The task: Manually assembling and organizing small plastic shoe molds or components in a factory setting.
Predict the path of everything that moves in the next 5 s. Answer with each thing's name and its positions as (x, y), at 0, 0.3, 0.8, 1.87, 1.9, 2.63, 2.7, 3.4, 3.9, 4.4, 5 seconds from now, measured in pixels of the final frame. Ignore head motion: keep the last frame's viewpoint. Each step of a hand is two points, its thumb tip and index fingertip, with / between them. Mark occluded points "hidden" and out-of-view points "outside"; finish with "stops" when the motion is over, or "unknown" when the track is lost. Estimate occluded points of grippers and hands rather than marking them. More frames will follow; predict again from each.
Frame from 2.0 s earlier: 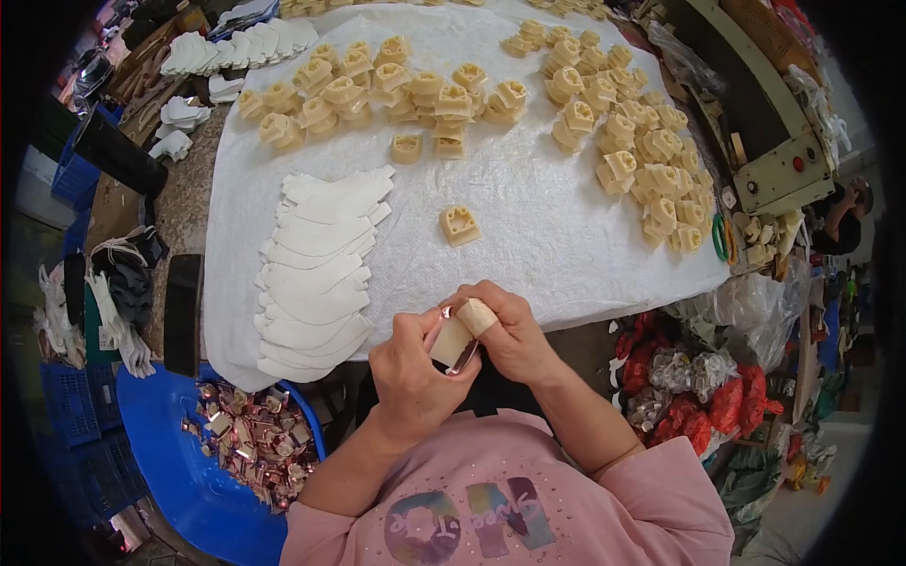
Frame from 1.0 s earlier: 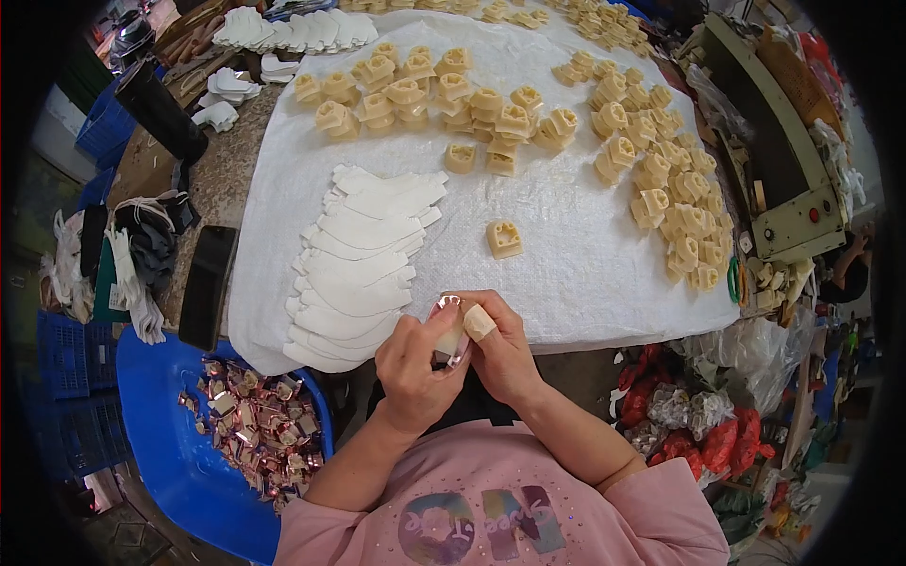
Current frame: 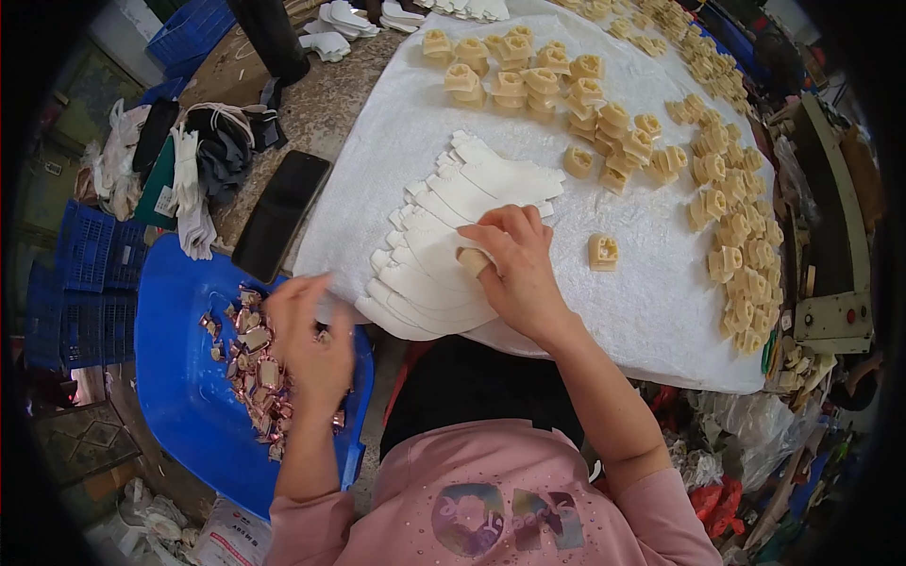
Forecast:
beige plastic heel block: (603, 252) (603, 252) (603, 252) (603, 252) (603, 252) (612, 277) (612, 278) (593, 339) (583, 346) (589, 331) (570, 323)
white and metallic pink cover strip: hidden hidden hidden (555, 319) (547, 318) (527, 287) (531, 288) (537, 307) (554, 316) (561, 315) (550, 327)
left hand: (337, 311)/(329, 279) (416, 292)/(420, 279) (416, 292)/(420, 279) (549, 325)/(557, 300) (546, 319)/(553, 299) (515, 285)/(536, 272) (516, 283)/(539, 271) (522, 306)/(551, 292) (544, 327)/(565, 309) (553, 328)/(570, 299) (552, 333)/(559, 309)
right hand: (479, 262)/(465, 235) (448, 242)/(428, 230) (443, 243)/(426, 232) (598, 304)/(597, 276) (606, 291)/(605, 263) (613, 297)/(610, 259) (616, 298)/(613, 259) (581, 345)/(608, 319) (581, 346)/(606, 335) (586, 334)/(610, 320) (572, 350)/(570, 341)

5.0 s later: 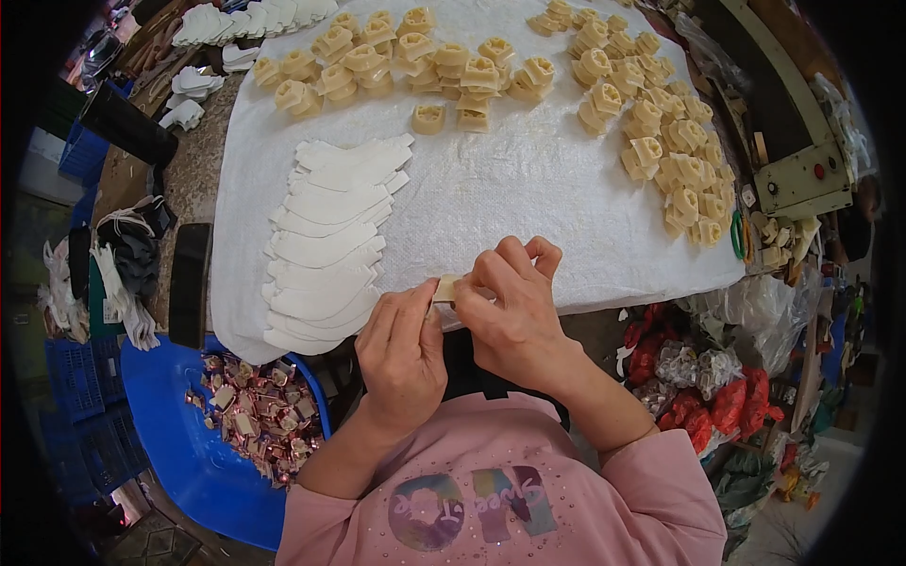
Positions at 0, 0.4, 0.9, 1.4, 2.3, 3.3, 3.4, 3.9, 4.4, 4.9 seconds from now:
beige plastic heel block: (449, 290) (453, 297) (454, 322) (432, 310) (473, 317) (451, 324) (448, 316) (455, 317) (442, 303) (444, 322)
white and metallic pink cover strip: (435, 300) (443, 294) (443, 322) (426, 332) (477, 300) (438, 327) (436, 306) (441, 312) (440, 297) (444, 315)
left hand: (434, 307)/(433, 280) (437, 301)/(435, 280) (460, 314)/(442, 323) (439, 323)/(432, 322) (461, 334)/(466, 330) (452, 327)/(435, 324) (444, 317)/(426, 303) (440, 304)/(423, 297) (425, 300)/(417, 302) (432, 316)/(422, 252)
right hand: (477, 313)/(462, 306) (464, 313)/(457, 303) (465, 330)/(457, 322) (446, 327)/(442, 309) (508, 312)/(479, 305) (441, 291)/(425, 275) (455, 282)/(435, 263) (455, 306)/(458, 296) (466, 308)/(461, 285) (447, 344)/(442, 303)

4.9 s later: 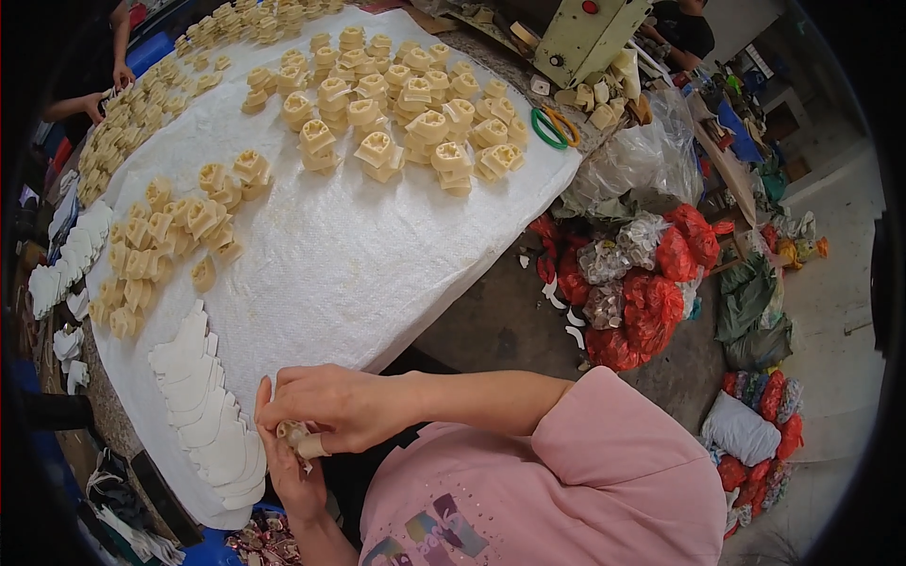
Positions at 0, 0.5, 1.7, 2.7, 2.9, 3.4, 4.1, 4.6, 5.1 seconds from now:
beige plastic heel block: (293, 434) (301, 442) (279, 423) (309, 421) (312, 422) (297, 409) (246, 535) hidden hidden
white and metallic pink cover strip: (290, 429) (312, 445) (267, 419) (320, 432) (325, 433) (310, 413) (238, 526) hidden hidden
left hand: (276, 439)/(259, 385) (255, 455)/(250, 395) (248, 453)/(242, 382) (328, 416)/(282, 410) (333, 410)/(287, 415) (311, 392)/(272, 408) (253, 526)/(230, 533) (248, 515)/(215, 512) (253, 468)/(188, 462)
right hand: (303, 450)/(269, 429) (266, 428)/(274, 437) (291, 417)/(270, 382) (302, 390)/(299, 400) (305, 392)/(291, 402) (292, 382)/(278, 390) (268, 398)/(239, 389) (244, 445)/(224, 442) (242, 458)/(220, 456)

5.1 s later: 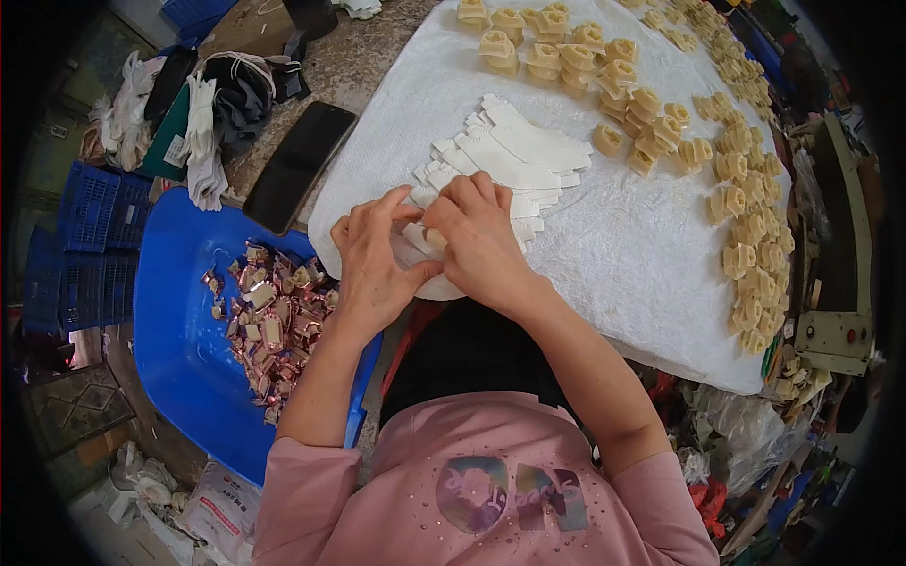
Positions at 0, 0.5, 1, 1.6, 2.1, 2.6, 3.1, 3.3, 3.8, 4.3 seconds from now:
white and metallic pink cover strip: hidden (433, 255) (435, 258) (444, 257) (474, 249) (637, 266) (566, 281) (578, 280) (574, 286) (569, 226)
stack of beige plastic heel blocks: (651, 149) (651, 149) (651, 149) (651, 149) (651, 149) (651, 149) (651, 149) (651, 149) (668, 150) (636, 223)
left hand: (436, 268)/(408, 187) (429, 270)/(432, 223) (428, 270)/(430, 214) (428, 255)/(432, 236) (417, 252)/(421, 237) (431, 255)/(436, 218) (573, 279)/(579, 280) (585, 282)/(592, 279) (578, 288)/(584, 282) (548, 219)/(580, 201)
right hand: (442, 251)/(433, 224) (474, 256)/(454, 241) (477, 278)/(439, 246) (484, 274)/(460, 260) (501, 265)/(506, 249) (641, 276)/(661, 261) (654, 192)/(686, 161) (632, 164)/(670, 125) (646, 161)/(682, 137) (609, 261)/(647, 217)

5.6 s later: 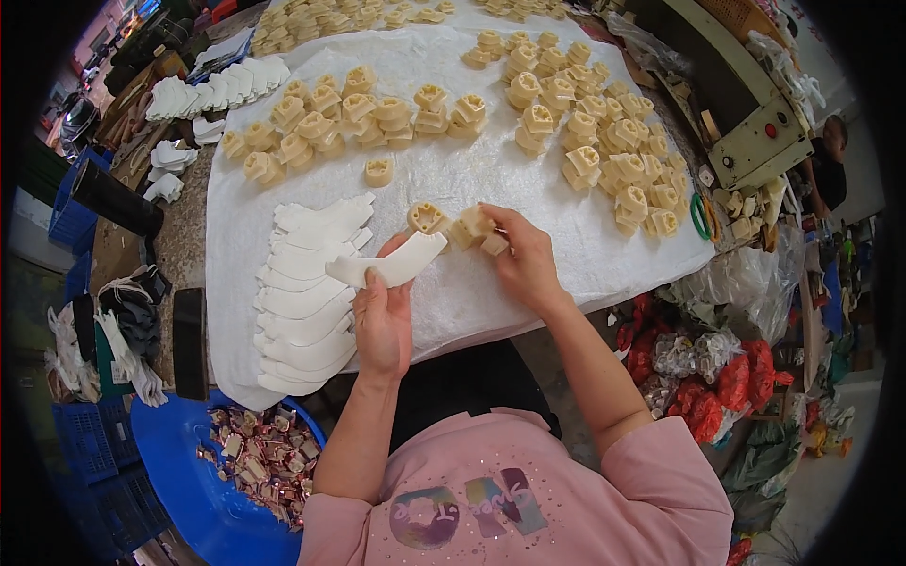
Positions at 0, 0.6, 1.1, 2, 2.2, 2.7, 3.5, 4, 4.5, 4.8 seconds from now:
white and metallic pink cover strip: (388, 265) (388, 307) (386, 325) (383, 353) (388, 340) (398, 345) (421, 352) (401, 356) (440, 338) (439, 340)
beige plastic heel block: (478, 221) (503, 255) (445, 339) (424, 357) (422, 342) (417, 339) (431, 356) (394, 334) (431, 364) (436, 351)
left hand: (368, 268)/(395, 239) (376, 312)/(393, 287) (365, 332)/(387, 303) (386, 358)/(412, 328) (381, 351)/(398, 325) (395, 347)/(401, 338) (427, 350)/(415, 352) (391, 351)/(393, 349) (417, 373)/(417, 375) (422, 367)/(423, 362)
right hand: (498, 241)/(488, 215) (516, 274)/(495, 241) (451, 346)/(456, 320) (437, 348)/(424, 337) (437, 346)/(430, 333) (454, 354)/(438, 352) (448, 364)/(432, 360) (430, 366)/(416, 344) (467, 335)/(446, 328) (461, 348)/(437, 340)

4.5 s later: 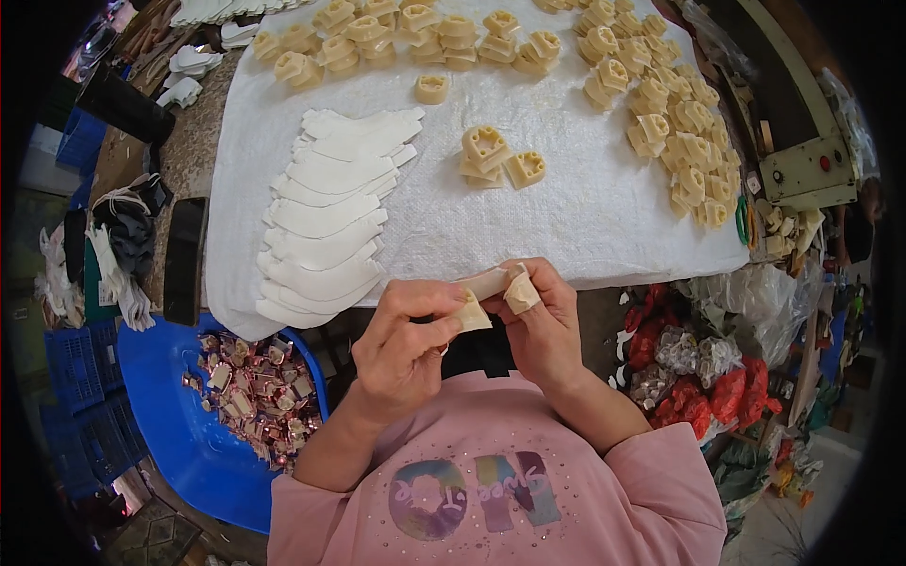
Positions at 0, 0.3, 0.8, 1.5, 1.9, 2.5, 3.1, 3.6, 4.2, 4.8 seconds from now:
white and metallic pink cover strip: (484, 282) (482, 284) (464, 297) (455, 298) (471, 292) (486, 291) (462, 279) (462, 295) (449, 275) (462, 267)
beige plastic heel block: (469, 310) (477, 296) (452, 296) (452, 284) (469, 285) (475, 289) (464, 299) (480, 328) (454, 289) (462, 280)
left hand: (451, 318)/(456, 321) (456, 312)/(462, 306) (451, 308)/(436, 306) (450, 287)/(438, 273) (464, 285)/(456, 276) (474, 297)/(462, 290) (452, 291)/(460, 238) (453, 306)/(470, 248) (444, 278)/(446, 226) (494, 326)/(435, 216)
right hand: (513, 283)/(489, 271) (506, 297)/(478, 283) (495, 283)/(473, 280) (488, 270)/(471, 243) (481, 283)/(480, 265) (501, 282)/(478, 245) (469, 314)/(466, 264) (462, 294)/(457, 294) (471, 294)/(445, 255) (464, 287)/(471, 258)

